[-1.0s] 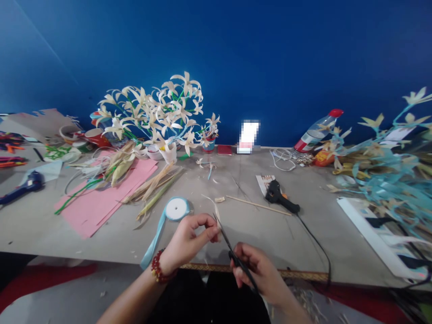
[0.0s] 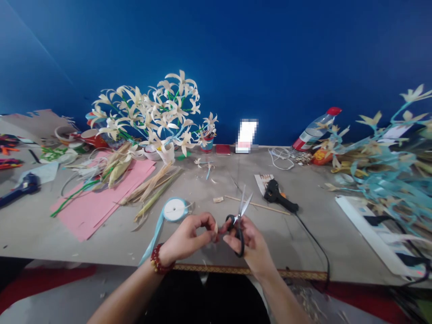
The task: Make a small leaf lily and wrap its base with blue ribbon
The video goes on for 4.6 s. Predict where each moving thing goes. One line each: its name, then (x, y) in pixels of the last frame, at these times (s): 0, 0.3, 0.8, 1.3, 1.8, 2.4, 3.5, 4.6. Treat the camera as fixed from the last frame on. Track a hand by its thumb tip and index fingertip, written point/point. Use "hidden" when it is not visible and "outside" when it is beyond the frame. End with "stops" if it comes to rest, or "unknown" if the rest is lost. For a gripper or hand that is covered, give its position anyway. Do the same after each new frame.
black-handled scissors: (238, 221) (229, 218) (235, 223) (238, 222) (226, 250) (225, 249) (229, 252) (238, 228)
pale husk petal: (216, 231) (216, 232) (212, 230) (209, 224) (204, 219) (203, 219) (212, 228) (216, 237)
left hand: (215, 232)/(215, 236) (211, 238)/(215, 240) (214, 229)/(213, 229) (213, 226)/(210, 229) (206, 221)/(206, 225) (207, 220)/(204, 225) (214, 230)/(211, 240) (217, 237)/(214, 246)
right hand: (223, 236)/(229, 227) (213, 232)/(224, 222) (215, 238)/(226, 227) (217, 236)/(226, 229) (225, 271)/(229, 259) (220, 265)/(230, 260) (224, 266)/(235, 262) (227, 243)/(233, 237)

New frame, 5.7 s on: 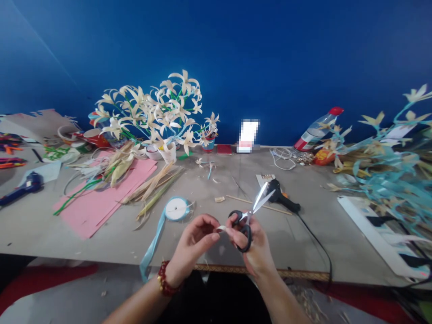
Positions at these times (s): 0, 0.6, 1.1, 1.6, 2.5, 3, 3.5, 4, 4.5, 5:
black-handled scissors: (248, 217) (235, 231) (228, 247) (227, 246) (230, 249) (230, 250) stops
pale husk petal: (223, 229) (211, 220) (210, 218) (210, 217) (213, 222) (215, 227) (215, 227) (215, 226) stops
left hand: (218, 232)/(217, 225) (216, 223)/(215, 231) (215, 222)/(213, 227) (214, 221)/(213, 226) (219, 227)/(214, 232) (222, 233)/(214, 237) (223, 234)/(215, 238) (221, 233)/(214, 236) (220, 230)/(215, 234) (220, 228)/(215, 235)
right hand: (225, 226)/(232, 220) (226, 243)/(229, 238) (228, 263)/(232, 258) (226, 261)/(232, 258) (230, 267)/(236, 260) (230, 268)/(236, 262) (230, 267)/(237, 261) (226, 268)/(236, 262) (225, 272)/(237, 265) (224, 272)/(238, 265)

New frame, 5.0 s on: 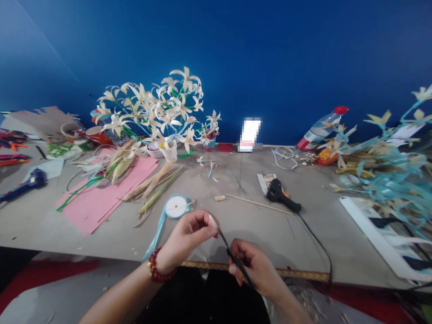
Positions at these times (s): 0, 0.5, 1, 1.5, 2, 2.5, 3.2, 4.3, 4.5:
black-handled scissors: (229, 251) (229, 247) (226, 249) (228, 249) (229, 251) (231, 252) (237, 239) (229, 227) (224, 227)
left hand: (219, 226)/(214, 233) (218, 227)/(214, 232) (219, 230)/(213, 233) (219, 230)/(213, 233) (220, 232)/(213, 235) (220, 233)/(213, 236) (217, 234)/(211, 238) (212, 230)/(208, 233) (210, 227)/(206, 231)
right hand: (222, 270)/(236, 263) (226, 264)/(237, 261) (223, 268)/(236, 261) (223, 266)/(237, 260) (227, 263)/(239, 263) (227, 269)/(240, 262) (227, 246)/(244, 251) (239, 237)/(242, 227) (253, 205)/(252, 205)

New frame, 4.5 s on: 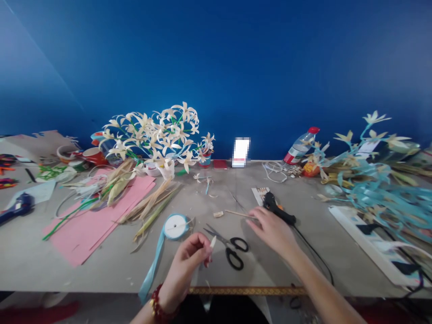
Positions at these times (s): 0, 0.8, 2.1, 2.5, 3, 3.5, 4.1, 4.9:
pale husk petal: (213, 243) (221, 247) (223, 256) (222, 263) (218, 254) (218, 248) (220, 246) (219, 229)
thin wooden stick: (255, 218) (224, 247) (224, 261) (227, 263) (242, 255) (233, 250) (240, 249) (246, 238)
left hand: (211, 246)/(208, 251) (217, 247)/(215, 251) (216, 256)/(215, 262) (214, 256)/(213, 263) (215, 254)/(213, 260) (214, 249)/(220, 252) (216, 247)/(224, 249) (210, 229)/(216, 234)
right hand: (250, 220)/(249, 220) (227, 248)/(228, 258) (223, 261)/(232, 281) (235, 257)/(251, 292) (224, 256)/(218, 253) (223, 248)/(221, 253) (226, 246)/(225, 249) (228, 231)/(226, 232)

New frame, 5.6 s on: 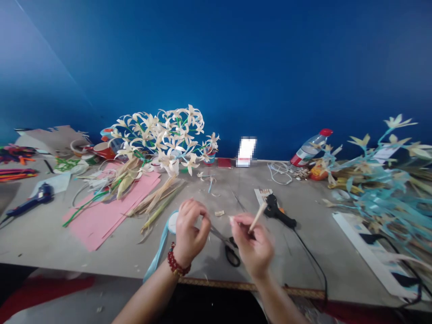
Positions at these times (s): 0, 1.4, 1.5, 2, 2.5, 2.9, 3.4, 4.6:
pale husk petal: (232, 219) (218, 213) (227, 211) (217, 212) (216, 211) (217, 211) (206, 212) (216, 229)
thin wooden stick: (252, 227) (234, 211) (243, 205) (234, 211) (233, 210) (234, 211) (248, 216) (250, 216)
left hand: (205, 215)/(210, 221) (213, 214)/(217, 220) (211, 213)/(214, 219) (212, 214)/(214, 221) (212, 214)/(214, 220) (211, 213)/(213, 220) (204, 215)/(210, 217) (212, 221)/(211, 229)
right hand: (234, 220)/(233, 221) (224, 212)/(224, 213) (233, 208)/(231, 210) (224, 212)/(222, 214) (220, 212)/(219, 214) (223, 215)/(221, 209) (245, 221)/(247, 226) (222, 229)/(221, 236)

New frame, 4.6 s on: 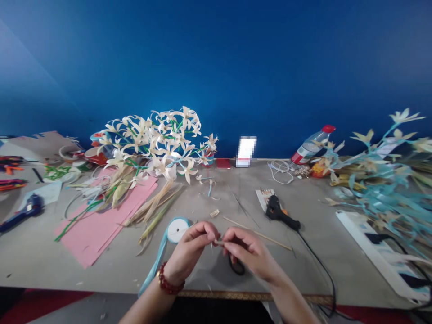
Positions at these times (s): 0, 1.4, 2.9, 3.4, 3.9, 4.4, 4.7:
pale husk petal: (219, 242) (219, 246) (191, 222) (196, 217) (206, 214) (220, 232) (218, 239)
small folded husk piece: (215, 213) (215, 213) (215, 213) (213, 213) (207, 225) outside hidden
left hand: (215, 234)/(213, 241) (220, 245)/(220, 249) (191, 219)/(192, 224) (190, 218)/(192, 216) (205, 224)/(206, 223) (113, 290)/(125, 269) (152, 205)/(150, 207)
right hand: (226, 242)/(225, 248) (231, 197)/(227, 200) (225, 226)/(223, 228) (215, 213)/(214, 218) (210, 220)/(211, 223) (223, 226)/(223, 233) (219, 236)/(220, 243)

